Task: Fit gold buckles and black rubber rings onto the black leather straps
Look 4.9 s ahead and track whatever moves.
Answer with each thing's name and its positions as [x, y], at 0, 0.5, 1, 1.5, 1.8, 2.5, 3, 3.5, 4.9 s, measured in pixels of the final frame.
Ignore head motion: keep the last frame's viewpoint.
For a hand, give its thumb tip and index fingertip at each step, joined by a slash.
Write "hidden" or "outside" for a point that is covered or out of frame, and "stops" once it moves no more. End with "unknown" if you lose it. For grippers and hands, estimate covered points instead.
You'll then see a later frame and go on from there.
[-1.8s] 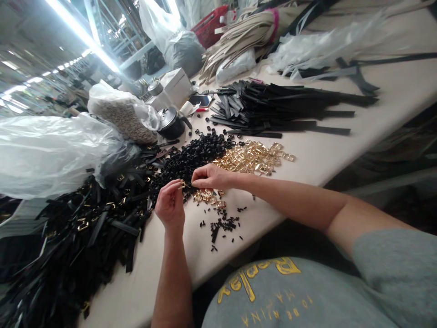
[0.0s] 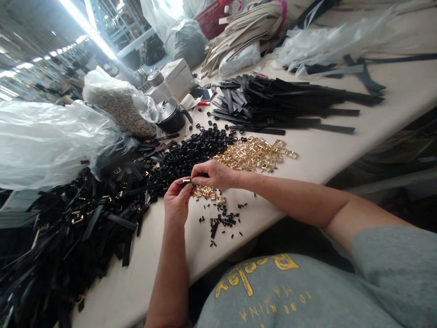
black leather strap: [198, 178] [190, 182] [187, 185] [191, 184] [192, 184] [190, 182] [186, 183] [191, 182] [196, 183]
gold buckle: [186, 181] [182, 182] [185, 185] [191, 186] [192, 184] [185, 185] [191, 184] [189, 185] [194, 185]
left hand: [190, 184]/[186, 180] [180, 182]/[180, 178] [186, 185]/[183, 184] [193, 188]/[188, 185] [189, 185]/[187, 184] [186, 181]/[182, 185] [191, 184]/[186, 184] [189, 183]/[183, 185] [194, 189]/[190, 185]
right hand: [193, 182]/[193, 184] [199, 184]/[199, 186] [193, 189]/[197, 194] [193, 187]/[205, 190] [194, 186]/[204, 189] [199, 183]/[201, 187] [194, 185]/[195, 186] [195, 184]/[198, 185] [195, 180]/[206, 182]

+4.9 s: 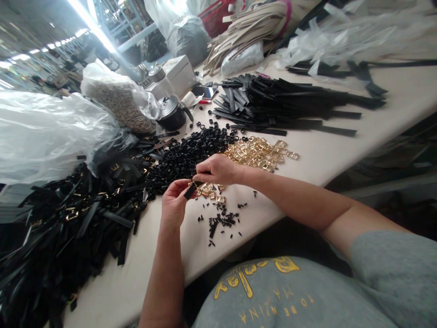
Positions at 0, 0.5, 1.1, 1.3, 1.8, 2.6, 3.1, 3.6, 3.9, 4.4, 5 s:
black leather strap: [196, 181] [195, 180] [183, 162] [178, 159] [176, 158] [175, 169] [175, 173] [181, 176] [185, 178] [184, 176] [178, 175]
left hand: [193, 188]/[190, 183] [194, 184]/[191, 186] [196, 181]/[194, 182] [198, 182]/[196, 181] [167, 188]/[166, 189] [182, 182]/[180, 184] [184, 183]/[179, 181] [187, 184]/[185, 181] [192, 186]/[189, 182] [193, 185]/[190, 181] [191, 184]/[186, 180]
right hand: [194, 179]/[206, 180] [193, 173]/[202, 174] [187, 179]/[189, 182] [189, 176]/[192, 179] [191, 173]/[196, 173] [191, 180]/[193, 182] [194, 185]/[196, 187] [199, 185]/[199, 187] [202, 184]/[202, 186] [196, 182]/[202, 184] [198, 182]/[194, 184]

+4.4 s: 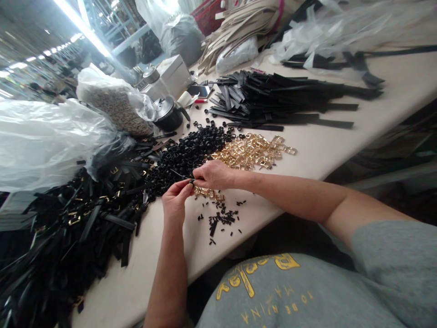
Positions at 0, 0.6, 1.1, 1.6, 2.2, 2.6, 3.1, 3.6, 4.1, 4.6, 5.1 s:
black leather strap: [182, 176] [176, 175] [173, 170] [172, 170] [171, 176] [173, 173] [167, 182] [169, 179] [166, 180] hidden hidden
left hand: [191, 185]/[188, 181] [190, 184]/[185, 180] [192, 183]/[186, 180] [187, 182]/[183, 181] [187, 183]/[190, 180] [186, 181]/[187, 184] [180, 180]/[177, 184] [186, 179]/[186, 176] [173, 178]/[178, 178] [38, 227]/[50, 218] [167, 182]/[165, 180]
right hand: [195, 181]/[201, 183] [196, 181]/[193, 184] [196, 181]/[194, 185] [192, 181]/[189, 183] [189, 180]/[189, 182] [191, 179]/[191, 181] [192, 180]/[191, 182] [189, 180]/[190, 181] [192, 174]/[187, 161] [196, 168]/[190, 162] [240, 124]/[244, 122]

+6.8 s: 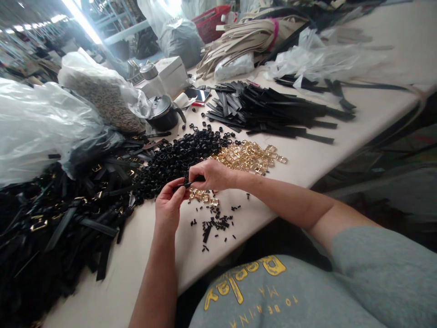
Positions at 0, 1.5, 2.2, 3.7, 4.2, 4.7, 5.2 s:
black rubber ring: [186, 184] [179, 188] [160, 189] [180, 185] [183, 187] [180, 186] [183, 187]
left hand: [185, 187]/[182, 179] [177, 185]/[180, 191] [158, 184]/[163, 189] [180, 187]/[176, 185] [183, 189]/[179, 187] [179, 187]/[176, 186] [176, 183]/[178, 186]

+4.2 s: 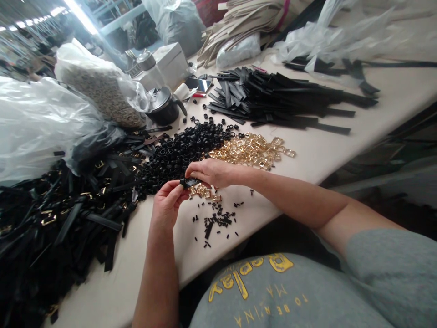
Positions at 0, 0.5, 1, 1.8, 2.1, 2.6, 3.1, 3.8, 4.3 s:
black leather strap: [193, 181] [194, 179] [197, 179] [206, 153] [205, 153] [203, 158] [203, 157] [199, 167] [200, 168]
left hand: [183, 185]/[180, 183] [179, 183]/[176, 182] [176, 180]/[179, 182] [173, 173]/[171, 171] [185, 162]/[187, 159] [184, 165]/[182, 162] [184, 170]/[182, 165] stops
right hand: [191, 175]/[187, 180] [191, 184]/[187, 180] [194, 180]/[194, 180] [201, 152]/[203, 152] [199, 154]/[201, 154] [197, 158]/[199, 157] [197, 159]/[198, 158] [193, 171]/[194, 171] [193, 170]/[193, 171]

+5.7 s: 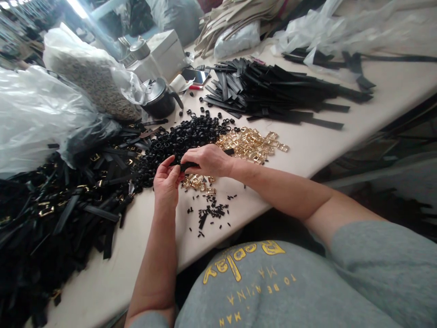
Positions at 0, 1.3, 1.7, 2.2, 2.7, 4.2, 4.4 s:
black leather strap: [191, 165] [201, 156] [199, 156] [193, 159] [193, 158] [189, 169] [188, 169]
gold buckle: hidden hidden [208, 181] [169, 166] [178, 168] [175, 171] [177, 172]
left hand: [181, 166]/[174, 158] [212, 193]/[212, 191] [207, 183]/[209, 180] [169, 167]/[164, 165] [176, 170]/[173, 166] [172, 170]/[167, 166] [174, 170]/[171, 165]
right hand: [186, 170]/[183, 163] [189, 158]/[190, 156] [189, 159]/[190, 158] [186, 166]/[186, 164] [188, 161]/[188, 160] [190, 174]/[186, 174] [189, 172]/[188, 175]

